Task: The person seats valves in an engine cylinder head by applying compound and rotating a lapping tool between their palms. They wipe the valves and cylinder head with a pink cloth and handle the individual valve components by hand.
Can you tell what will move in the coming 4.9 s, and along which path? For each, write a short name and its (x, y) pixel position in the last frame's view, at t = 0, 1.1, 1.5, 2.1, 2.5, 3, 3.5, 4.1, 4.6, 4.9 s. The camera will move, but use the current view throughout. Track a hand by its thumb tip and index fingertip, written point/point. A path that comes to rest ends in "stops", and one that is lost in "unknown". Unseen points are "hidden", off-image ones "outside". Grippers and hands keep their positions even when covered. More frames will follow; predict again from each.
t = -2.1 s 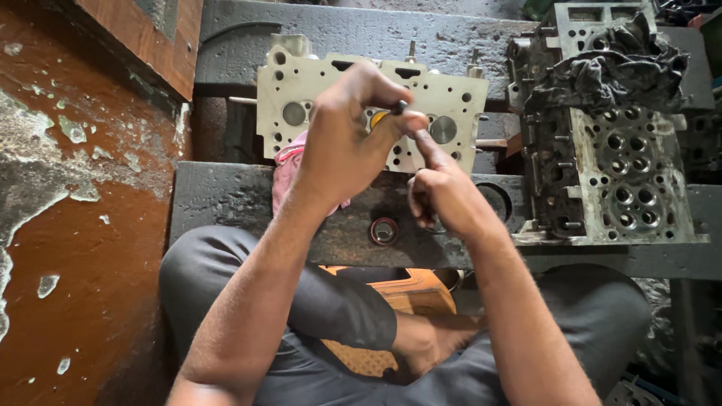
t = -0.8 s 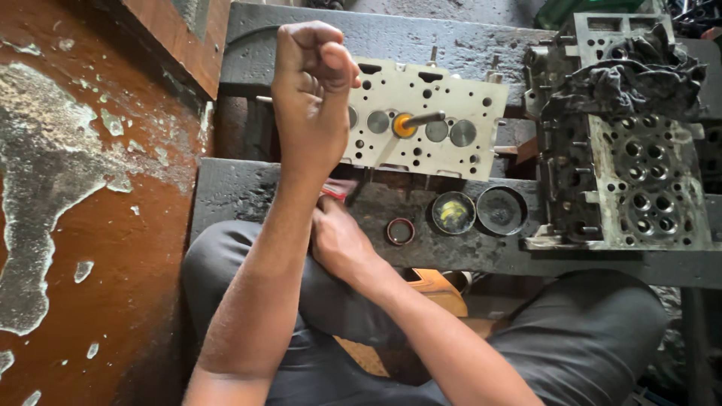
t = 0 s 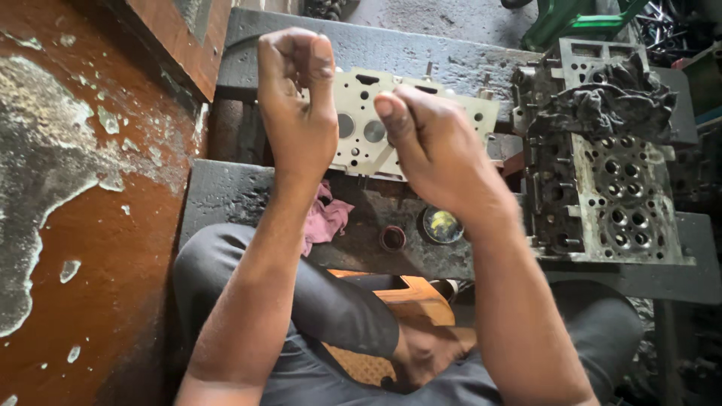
valve lapping stick with orange suction cup: hidden (408, 129) (410, 130) (412, 132) (409, 129) (432, 123) (413, 144) (407, 123) (407, 131) (407, 129)
left hand: (327, 47)/(317, 59) (530, 206)/(468, 87) (417, 27)/outside (482, 167)/(445, 94) (479, 183)/(436, 103) (433, 97)/(420, 40) (409, 34)/(432, 3) (472, 164)/(429, 90) (255, 164)/(266, 138) (262, 160)/(278, 136)
right hand: (416, 97)/(409, 95) (499, 36)/(483, 8) (440, 106)/(431, 68) (494, 41)/(487, 6) (491, 44)/(489, 10) (461, 91)/(462, 57) (447, 104)/(454, 65) (488, 54)/(486, 41) (440, 67)/(437, 89) (427, 35)/(444, 89)

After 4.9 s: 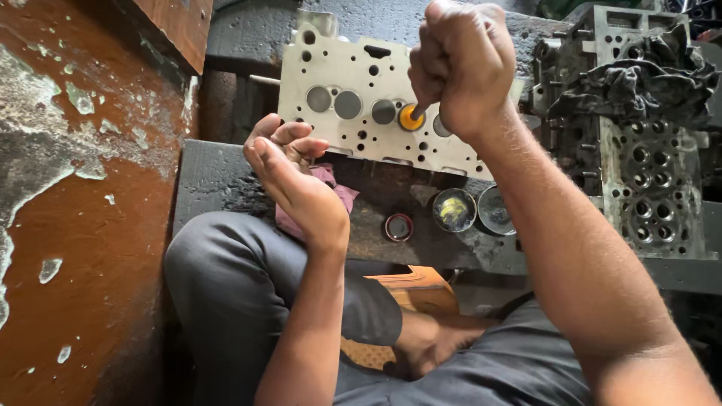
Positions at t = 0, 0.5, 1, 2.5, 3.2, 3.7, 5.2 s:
valve lapping stick with orange suction cup: (417, 113) (440, 119) (412, 116) (424, 119) (435, 111) (428, 112) (436, 108)
left hand: (257, 144)/(275, 117) (449, 44)/outside (477, 87)/(452, 23) (302, 42)/(282, 70) stops
right hand: (446, 3)/(461, 68) (485, 72)/(464, 34) (503, 56)/(490, 8) (423, 118)/(439, 110) (410, 110)/(452, 99) (446, 107)/(442, 104) (488, 101)/(496, 77)

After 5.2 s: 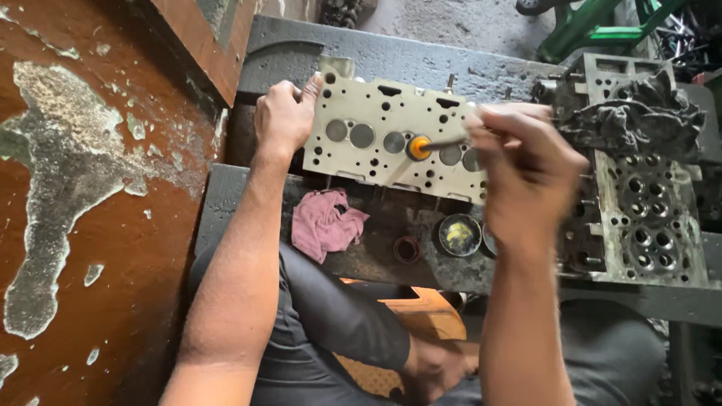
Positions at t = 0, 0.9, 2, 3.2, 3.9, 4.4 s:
valve lapping stick with orange suction cup: (442, 143) (438, 147) (423, 156) (433, 140) (434, 143) (435, 146)
left hand: (321, 82)/(300, 107) (323, 79)/(302, 107) (315, 87)/(299, 106) (502, 181)/(457, 102) (451, 91)/(458, 34) (478, 196)/(462, 117)
right hand: (488, 138)/(494, 118) (439, 142)/(466, 141) (489, 104)/(482, 154) (536, 19)/outside (479, 134)/(479, 100) (511, 51)/(527, 20)

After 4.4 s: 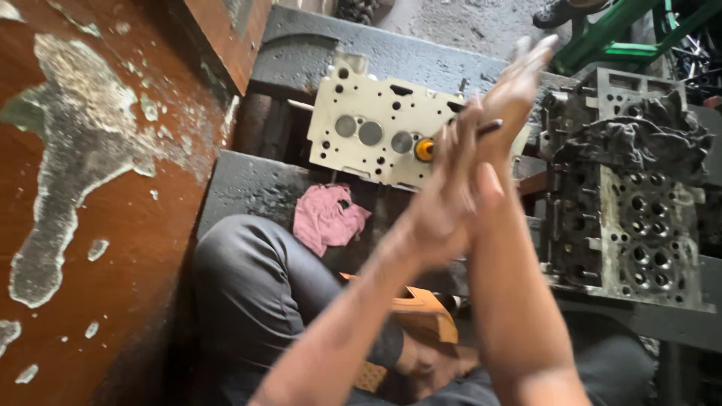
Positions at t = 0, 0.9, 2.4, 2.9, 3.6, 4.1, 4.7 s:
valve lapping stick with orange suction cup: (442, 142) (414, 142) (461, 137) (458, 136) (442, 139) (446, 143) (465, 127)
right hand: (524, 51)/(541, 21) (453, 85)/(444, 138) (443, 272)/(439, 231) (464, 249)/(456, 193) (455, 211)/(436, 143) (461, 210)/(445, 141) (448, 211)/(439, 146)

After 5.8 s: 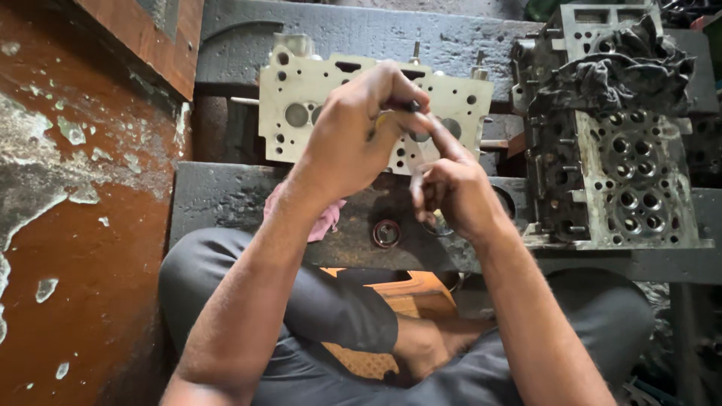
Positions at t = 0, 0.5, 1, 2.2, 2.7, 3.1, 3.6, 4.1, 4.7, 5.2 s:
valve lapping stick with orange suction cup: (400, 111) (422, 101) (410, 108) (401, 101) (386, 125) (393, 128) (383, 134) (386, 128) (379, 123) (398, 115)
dark greasy rag: (618, 77) (618, 77) (618, 77) (639, 81) (603, 81) stops
left hand: (415, 112)/(412, 103) (426, 105)/(436, 93) (418, 110)/(420, 106) (414, 128)/(378, 74) (439, 176)/(395, 79) (469, 173)/(415, 79) (426, 119)/(389, 41) (397, 44)/outside (419, 120)/(382, 53) (445, 169)/(396, 95)
right hand: (432, 175)/(414, 120) (417, 180)/(409, 129) (538, 122)/(569, 69) (536, 59)/(525, 67) (458, 6)/outside (479, 2)/outside (437, 74)/(444, 44) (448, 68)/(425, 44) (455, 48)/(448, 18) (459, 32)/(452, 8)

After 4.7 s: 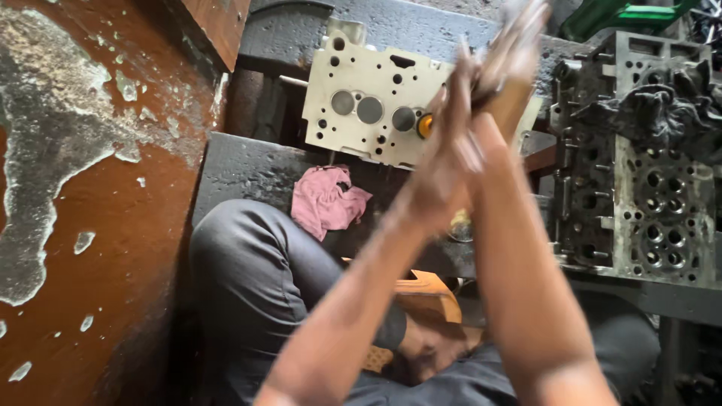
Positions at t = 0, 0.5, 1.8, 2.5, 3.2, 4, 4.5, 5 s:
valve lapping stick with orange suction cup: (432, 124) (454, 119) (458, 123) (453, 130) (464, 131) (452, 129) (447, 137) (455, 129)
left hand: (481, 128)/(452, 55) (501, 181)/(459, 99) (325, 57)/(303, 92) (321, 54)/(300, 88) stops
right hand: (518, 61)/(509, 28) (525, 46)/(516, 20) (478, 126)/(467, 122) (465, 139)/(471, 123) (473, 133)/(481, 128) (455, 141)/(461, 114) (458, 133)/(455, 126) (463, 133)/(461, 123)

